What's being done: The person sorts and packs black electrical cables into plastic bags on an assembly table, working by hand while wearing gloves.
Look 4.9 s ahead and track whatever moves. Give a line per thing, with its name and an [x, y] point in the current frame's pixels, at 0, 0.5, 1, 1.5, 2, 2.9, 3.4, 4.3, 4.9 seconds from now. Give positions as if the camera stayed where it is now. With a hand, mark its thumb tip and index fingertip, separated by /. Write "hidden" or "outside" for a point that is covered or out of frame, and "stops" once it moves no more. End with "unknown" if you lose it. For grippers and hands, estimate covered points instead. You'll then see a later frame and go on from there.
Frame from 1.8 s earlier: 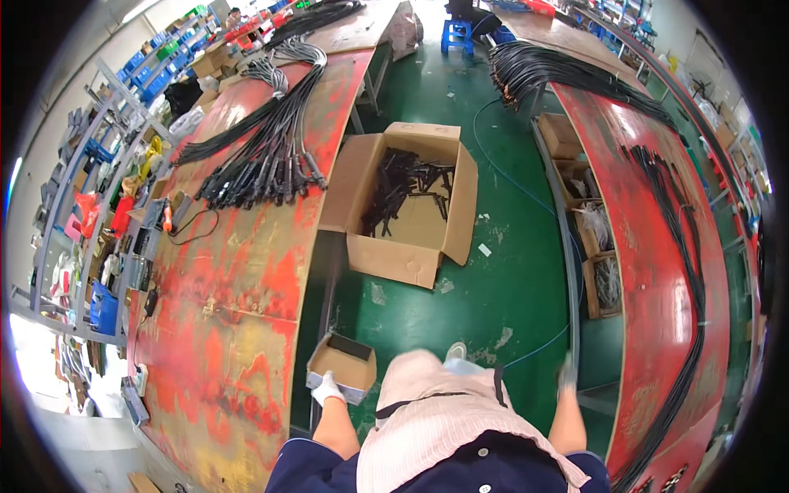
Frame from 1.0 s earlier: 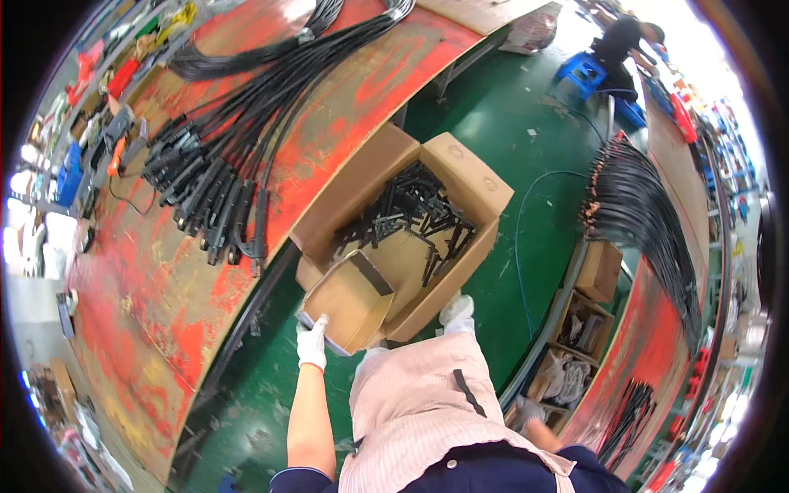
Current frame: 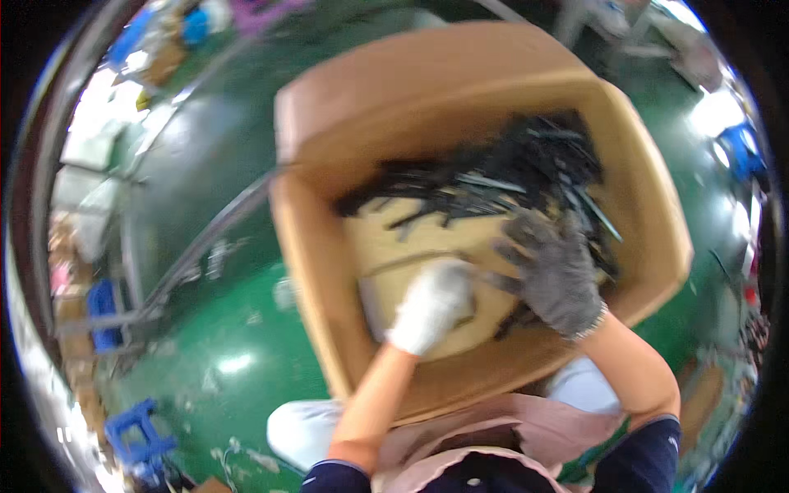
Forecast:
bunch of black toothed plastic strips: hidden hidden hidden hidden hidden hidden [406, 304] [388, 291] [380, 289]
left hand: [463, 292]/[465, 277] [444, 301]/[434, 309] [427, 285]/[439, 306] [420, 309]/[412, 305] [419, 322]/[416, 315] [424, 321]/[417, 317] [421, 313]/[444, 314] [410, 301]/[417, 306] [403, 304]/[407, 311]
right hand: [573, 214]/[519, 213] [463, 229]/[429, 232] [464, 243]/[430, 237] [497, 270]/[492, 262] [506, 333]/[500, 326] [508, 295]/[503, 290] [431, 360]/[415, 359] [532, 322]/[528, 317] [499, 288]/[501, 282]

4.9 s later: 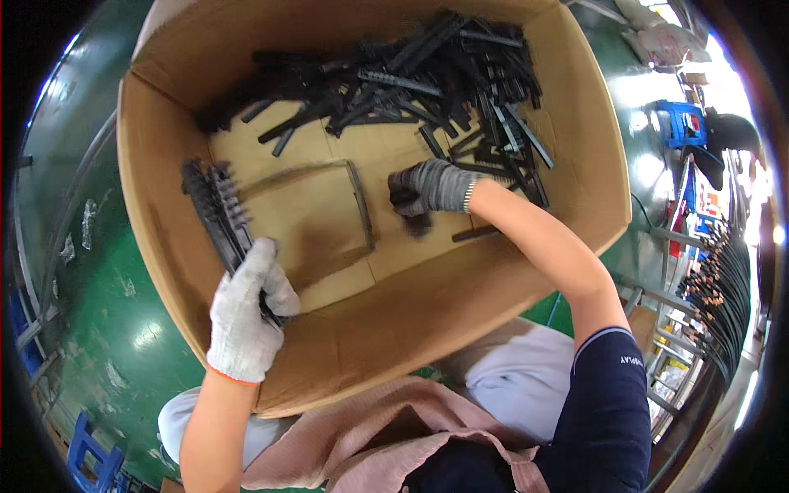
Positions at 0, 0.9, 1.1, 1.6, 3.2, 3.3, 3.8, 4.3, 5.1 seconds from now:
bunch of black toothed plastic strips: [227, 228] [498, 90] [367, 131] [239, 179] [305, 209] [317, 209] [334, 203] [352, 170] [352, 170]
left hand: [262, 246]/[271, 255] [283, 263]/[276, 233] [280, 257]/[275, 236] [283, 253]/[278, 238] [301, 238]/[292, 239] [294, 239]/[271, 242] [299, 241]/[274, 225] [297, 235]/[268, 221] [384, 249]/[371, 216]
right hand: [398, 209]/[401, 202] [443, 240]/[434, 235] [464, 235]/[456, 230] [481, 180]/[480, 164] [339, 233]/[330, 199] [320, 245]/[327, 200] [374, 212]/[370, 169] [477, 139]/[474, 125] [520, 171]/[527, 170]

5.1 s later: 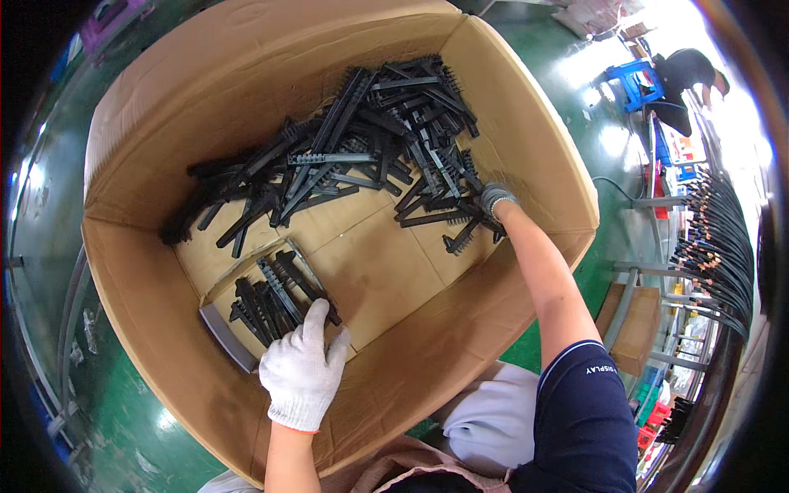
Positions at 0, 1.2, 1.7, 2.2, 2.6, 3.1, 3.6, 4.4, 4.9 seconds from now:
bunch of black toothed plastic strips: hidden [252, 325] [258, 317] [264, 310] [246, 314] [242, 315] [242, 312] [253, 300] [253, 317]
left hand: [340, 336]/[320, 309] [276, 304]/[294, 300] [270, 305]/[283, 299] [285, 296]/[299, 290] [271, 301]/[285, 296] [267, 299]/[279, 294] [270, 296]/[285, 292] [287, 299]/[296, 295] [274, 305]/[281, 301]
right hand: [476, 200]/[484, 196] [366, 284]/[344, 258] [485, 220]/[493, 214] [475, 199]/[478, 204] [506, 247]/[503, 249] [516, 245]/[525, 233] [459, 224]/[463, 230] [284, 313]/[255, 289] [419, 262]/[395, 250]

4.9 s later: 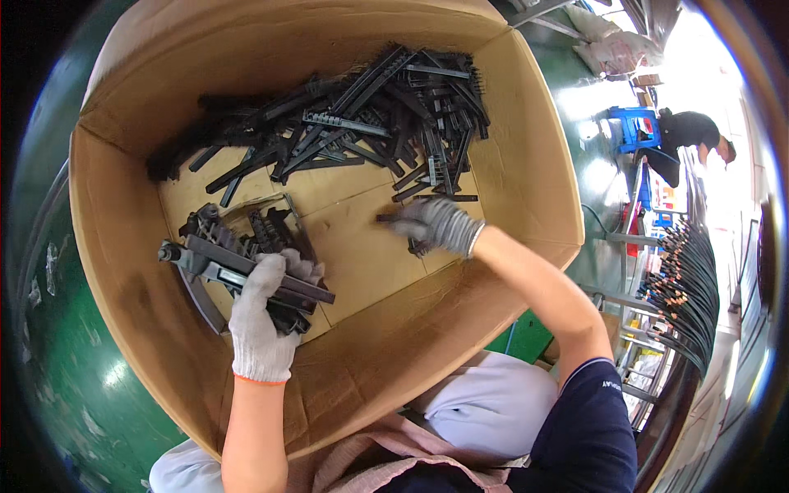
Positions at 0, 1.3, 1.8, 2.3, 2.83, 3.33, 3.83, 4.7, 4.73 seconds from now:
bunch of black toothed plastic strips: [244, 269] [253, 264] [238, 272] [216, 256] [219, 251] [226, 244] [206, 252] [236, 288] [239, 285]
left hand: [270, 258]/[278, 255] [283, 267]/[285, 263] [282, 259]/[290, 266] [267, 257]/[271, 240] [260, 256]/[262, 237] [251, 260]/[259, 241] [220, 258]/[227, 239] [255, 309]/[242, 306] [255, 307]/[242, 304]
right hand: [411, 245]/[389, 228] [455, 216]/[458, 199] [458, 226]/[442, 217] [272, 281]/[260, 226] [372, 209]/[367, 188] [399, 178]/[413, 156] [385, 136]/[394, 128] [308, 300]/[298, 298] [311, 296]/[300, 294]

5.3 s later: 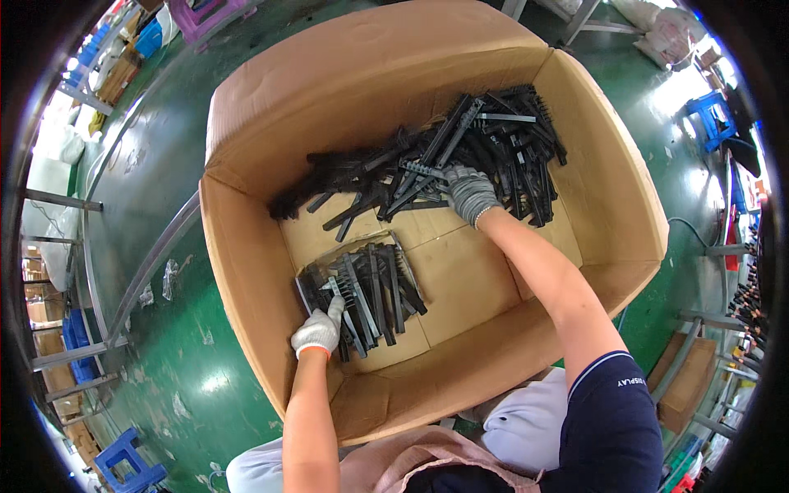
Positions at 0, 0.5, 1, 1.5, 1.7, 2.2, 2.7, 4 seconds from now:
bunch of black toothed plastic strips: hidden hidden hidden [363, 184] [298, 304] [286, 278] [294, 271] [300, 269]
left hand: [339, 301]/[317, 315] [334, 292]/[311, 300] [337, 289]/[317, 285] [386, 279]/[361, 253] [323, 277]/[334, 262] [310, 269]/[318, 267] [325, 264]/[329, 266] [322, 265]/[334, 260]
right hand: [449, 188]/[445, 170] [443, 187]/[452, 177] [450, 157]/[460, 152] [380, 238]/[374, 222] [350, 322]/[328, 297] [440, 163]/[456, 151] [434, 149]/[444, 145] [331, 293]/[323, 262]

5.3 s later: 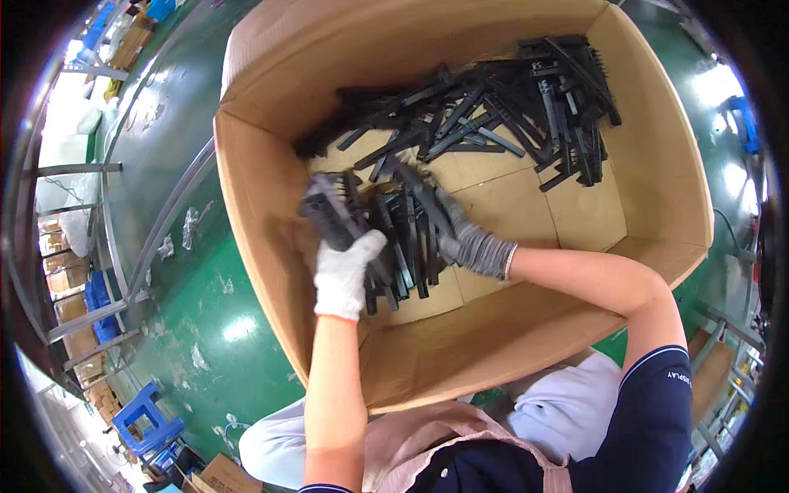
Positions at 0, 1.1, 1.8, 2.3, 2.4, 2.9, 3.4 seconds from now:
small open cardboard box: [388, 234] [387, 235] hidden hidden hidden hidden [61, 415]
bunch of black toothed plastic strips: [343, 224] [374, 238] hidden hidden hidden hidden hidden
left hand: [381, 233]/[366, 227] [410, 252]/[368, 250] unknown
right hand: [444, 237]/[444, 194] [461, 226]/[449, 218] outside/[553, 476] unknown

